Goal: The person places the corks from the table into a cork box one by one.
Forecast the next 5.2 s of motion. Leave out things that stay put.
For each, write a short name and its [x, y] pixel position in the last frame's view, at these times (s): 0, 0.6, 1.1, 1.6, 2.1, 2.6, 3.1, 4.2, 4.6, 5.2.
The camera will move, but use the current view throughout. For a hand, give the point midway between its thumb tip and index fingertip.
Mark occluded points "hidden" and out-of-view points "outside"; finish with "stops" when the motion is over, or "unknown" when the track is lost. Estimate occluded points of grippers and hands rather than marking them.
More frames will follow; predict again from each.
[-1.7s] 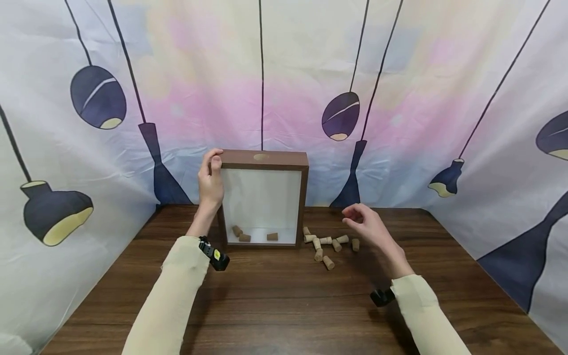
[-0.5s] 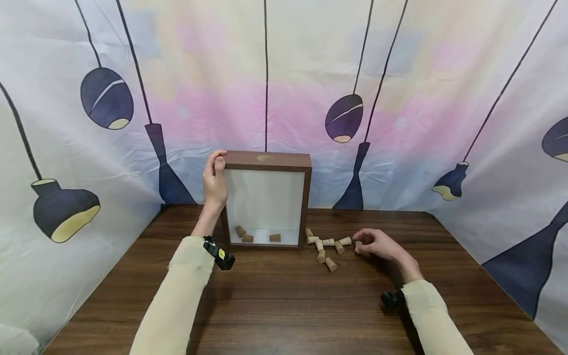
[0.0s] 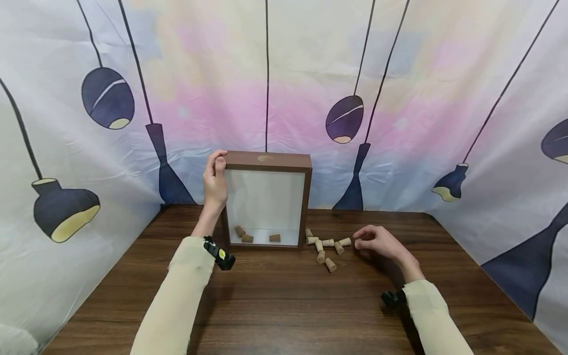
tan cork: [359, 244] [356, 224] [349, 203] [333, 177] [301, 157] [276, 150] [270, 150] [263, 239] stops
right hand: [349, 241] [346, 222] [340, 202] [322, 178] [290, 159] [264, 155] [258, 154] [262, 158] [282, 159] [310, 167]

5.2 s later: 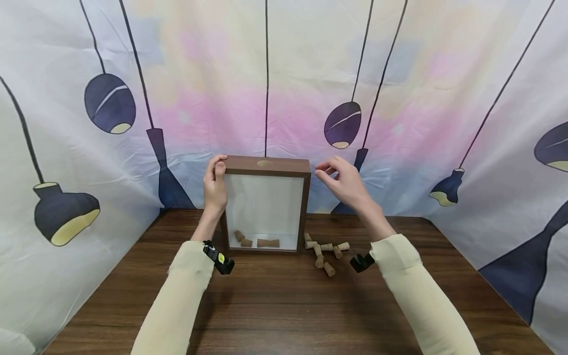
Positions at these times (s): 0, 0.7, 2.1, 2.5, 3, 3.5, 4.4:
pale cork: [327, 247] [327, 247] [327, 246] [326, 240] [327, 214] [324, 182] [283, 155]
right hand: [309, 171] [319, 208] [321, 246] [321, 241] [322, 215] [321, 184] [280, 157]

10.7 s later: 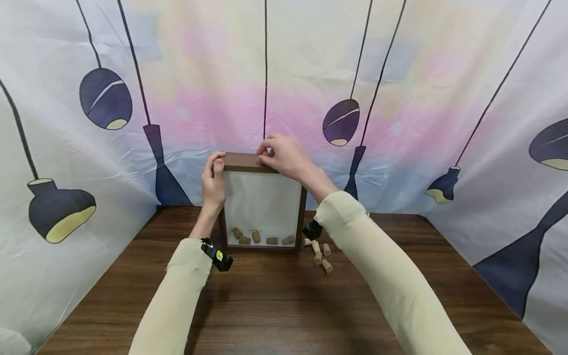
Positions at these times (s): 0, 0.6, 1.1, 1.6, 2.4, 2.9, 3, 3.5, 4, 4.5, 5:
brown cork: [264, 154] [283, 235] stops
pale cork: hidden hidden hidden [342, 242] [342, 242] [342, 243] [342, 243] [340, 237] [336, 222] [331, 211] [326, 185]
right hand: [250, 157] [260, 156] [291, 160] [314, 185] [330, 224] [335, 240] [334, 242] [334, 236] [330, 222] [328, 212] [323, 187]

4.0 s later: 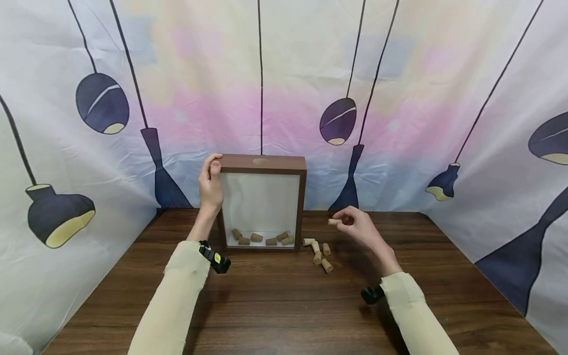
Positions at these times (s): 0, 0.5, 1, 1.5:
pale cork: [335, 222] [329, 210] [322, 185] [295, 151]
right hand: [329, 221] [326, 211] [320, 186] [291, 153]

